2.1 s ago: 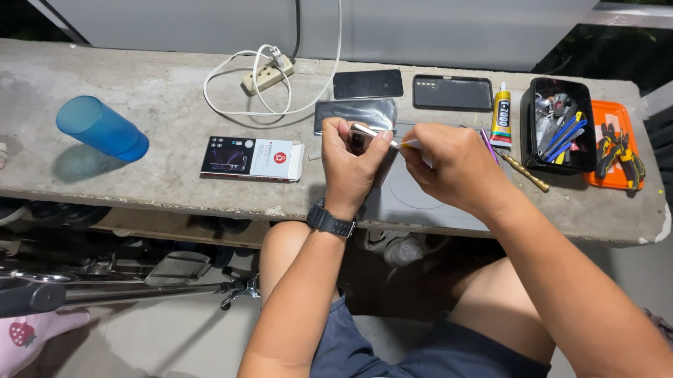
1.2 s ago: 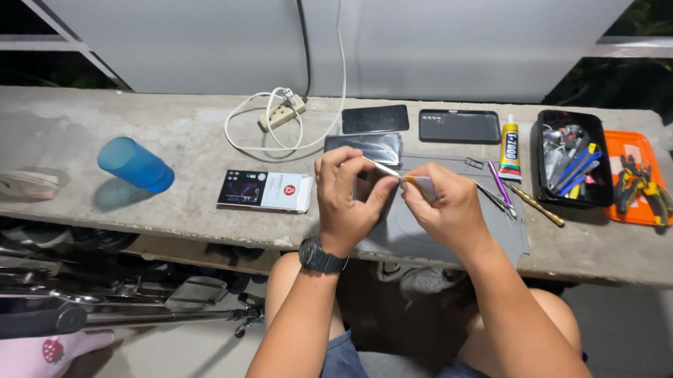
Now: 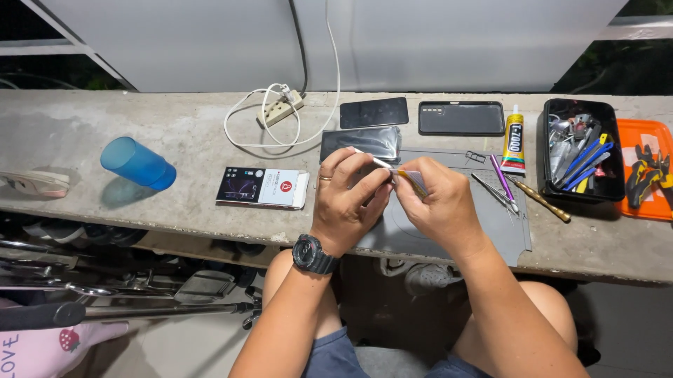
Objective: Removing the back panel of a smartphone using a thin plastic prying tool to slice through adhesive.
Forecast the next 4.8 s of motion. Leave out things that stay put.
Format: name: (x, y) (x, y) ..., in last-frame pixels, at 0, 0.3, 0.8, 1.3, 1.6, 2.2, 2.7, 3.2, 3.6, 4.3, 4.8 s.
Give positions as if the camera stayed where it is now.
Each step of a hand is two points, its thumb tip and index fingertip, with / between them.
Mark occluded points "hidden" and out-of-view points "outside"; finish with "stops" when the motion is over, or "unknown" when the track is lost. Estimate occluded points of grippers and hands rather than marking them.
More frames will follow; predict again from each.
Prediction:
smartphone body: (376, 166) (379, 170) (380, 174) (377, 182) (379, 184) (367, 187) (364, 173) (372, 197) (378, 216) hidden hidden
white and yellow plastic card: (412, 181) (406, 177) (413, 172) (408, 181) (412, 184) (407, 194) (403, 194) (393, 208) (413, 202) (394, 201) (411, 209)
left hand: (389, 184)/(388, 173) (387, 183)/(387, 173) (389, 180)/(386, 167) (385, 192)/(386, 177) (383, 199)/(387, 176) (379, 181)/(378, 180) (373, 180)/(372, 172) (365, 181)/(367, 168) (367, 181)/(370, 166) stops
right hand: (400, 176)/(399, 178) (400, 175)/(397, 176) (400, 174)/(404, 176) (399, 180)/(397, 182) (397, 182)/(394, 183) (394, 189)/(391, 192) (395, 190)/(390, 194) (385, 207)/(385, 206) (404, 197)/(402, 201) (391, 196)/(390, 203) (405, 202)/(399, 207)

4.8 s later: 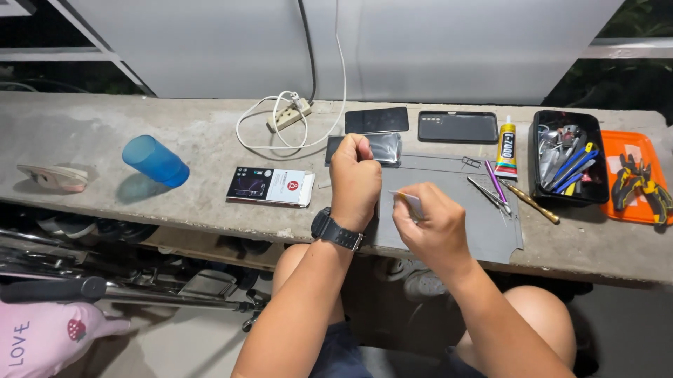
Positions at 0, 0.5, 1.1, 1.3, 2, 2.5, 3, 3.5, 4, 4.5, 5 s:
white and yellow plastic card: (409, 202) (393, 197) (393, 204) (390, 206) (394, 197) (382, 207) (440, 198) (434, 195) (428, 191) (412, 175) (417, 207)
right hand: (404, 196)/(398, 200) (390, 191)/(386, 197) (386, 196)/(384, 202) (387, 201)/(384, 206) (389, 192)/(388, 198) (382, 212)/(385, 217) (434, 188)/(439, 175) (437, 187)/(442, 165) (439, 185)/(443, 174) (426, 193)/(432, 167) (411, 202)/(411, 190)

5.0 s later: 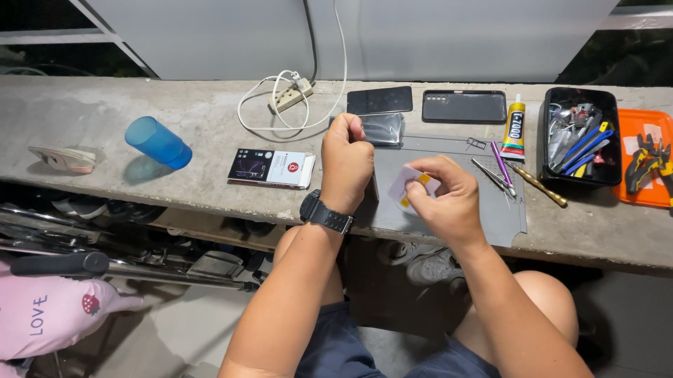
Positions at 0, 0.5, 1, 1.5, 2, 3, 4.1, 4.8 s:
smartphone body: (372, 189) hidden hidden hidden hidden hidden (377, 151) (374, 147)
white and yellow plastic card: (413, 188) (395, 181) (384, 183) (395, 180) (387, 183) (385, 182) (401, 172) (385, 168)
left hand: (362, 159)/(361, 138) (360, 158)/(361, 137) (364, 155)/(363, 138) (366, 153)/(365, 138) (367, 152)/(366, 137) (366, 154)/(366, 137) (369, 178)/(372, 113) (381, 176)/(352, 119)
right hand: (408, 183)/(407, 169) (391, 179)/(382, 176) (386, 179)/(380, 188) (395, 178)/(390, 185) (388, 178)/(384, 187) (387, 180)/(389, 187) (394, 177)/(402, 175) (390, 174)/(380, 172)

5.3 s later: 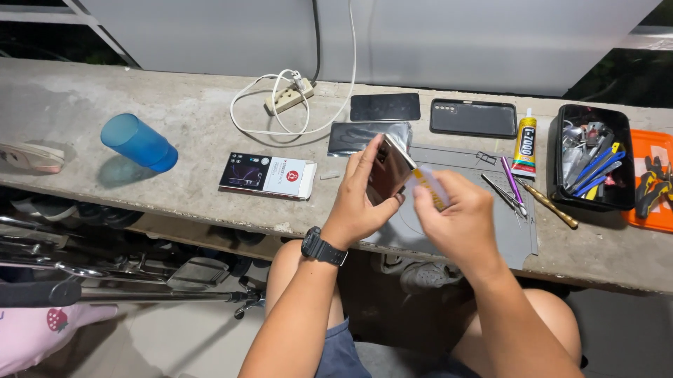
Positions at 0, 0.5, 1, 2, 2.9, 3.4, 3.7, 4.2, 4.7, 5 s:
smartphone body: (392, 166) (413, 190) (423, 199) (415, 192) (425, 206) (392, 179) (378, 179) (379, 172) stops
phone back panel: (386, 173) (411, 193) (422, 201) (413, 194) (426, 209) (386, 179) (376, 183) (379, 190) (381, 193) (380, 196)
white and yellow plastic card: (431, 188) (458, 183) (477, 177) (461, 187) (466, 178) (474, 184) hidden hidden hidden hidden
left hand: (398, 199)/(377, 136) (408, 215)/(410, 153) (413, 221)/(427, 166) (408, 216)/(413, 154) (419, 227)/(438, 173) (405, 188)/(377, 149) (379, 172)/(367, 159) (374, 178)/(371, 164) (376, 182)/(377, 155) (374, 185)/(376, 155)
right hand: (420, 187)/(416, 185) (455, 183)/(452, 186) (475, 175)/(475, 176) (455, 186)/(453, 188) (458, 174)/(458, 179) (467, 177)/(468, 157) (410, 214)/(408, 178) (414, 198)/(403, 188) (418, 194)/(408, 184) (420, 193)/(411, 183)

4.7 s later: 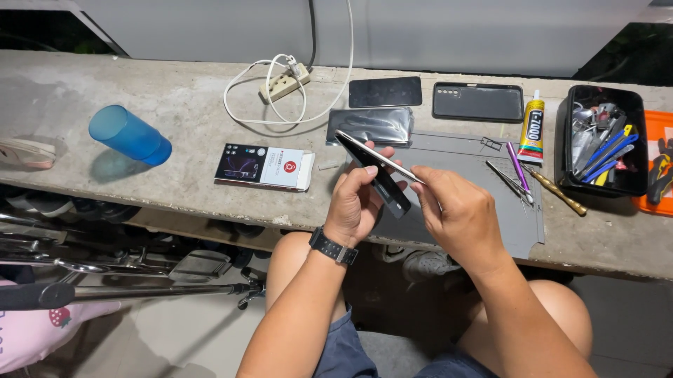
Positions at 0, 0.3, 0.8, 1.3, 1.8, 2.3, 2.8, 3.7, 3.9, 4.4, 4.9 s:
smartphone body: (380, 159) (382, 156) (383, 154) (370, 168) (381, 164) (385, 160) (386, 163) (400, 157) (403, 157) (407, 157) (412, 158)
phone back panel: (380, 182) (379, 184) (377, 185) (373, 187) (388, 186) (386, 190) (383, 188) (376, 192) (376, 192) (371, 192) (361, 195)
white and yellow plastic card: hidden hidden hidden hidden hidden hidden hidden (447, 203) (451, 201) (455, 202) (463, 201)
left hand: (375, 171)/(375, 142) (372, 174)/(375, 142) (370, 178)/(379, 144) (356, 164)/(354, 157) (356, 167)/(358, 162) (355, 165)/(357, 161) (362, 172)/(356, 152) (358, 173)/(353, 150) (358, 174)/(356, 148) (356, 173)/(357, 145) (353, 174)/(359, 140)
right hand: (418, 183)/(408, 172) (420, 182)/(412, 171) (422, 179)/(414, 171) (405, 195)/(397, 185) (420, 186)/(413, 178) (425, 181)/(420, 173) (428, 178)/(421, 173) (445, 171)/(433, 170) (447, 168)/(434, 168) (444, 168)/(435, 167) (451, 165)/(442, 164)

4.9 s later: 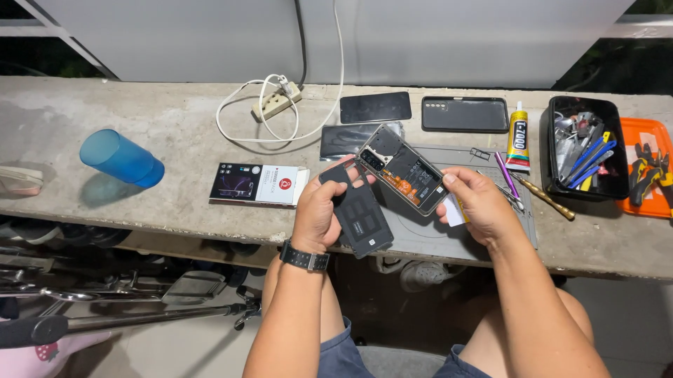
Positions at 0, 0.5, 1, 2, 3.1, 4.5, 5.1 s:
smartphone body: (404, 170) (416, 172) (431, 160) (429, 201) (421, 211) stops
phone back panel: (356, 209) (354, 215) (349, 207) (345, 203) (358, 211) (359, 213) (367, 218)
white and yellow plastic card: (456, 210) (470, 206) (481, 202) (493, 224) hidden (446, 178) (446, 178)
left hand: (348, 188)/(352, 155) (343, 193)/(354, 161) (335, 188)/(342, 156) (330, 186)/(336, 156) (346, 191)/(353, 161) (347, 192)/(355, 161) (357, 197)/(366, 166)
right hand: (443, 176)/(434, 175) (455, 173)/(447, 170) (472, 169)/(462, 166) (474, 195)/(463, 201) (455, 176)/(443, 157) (411, 221)/(422, 196) (411, 221)/(420, 202)

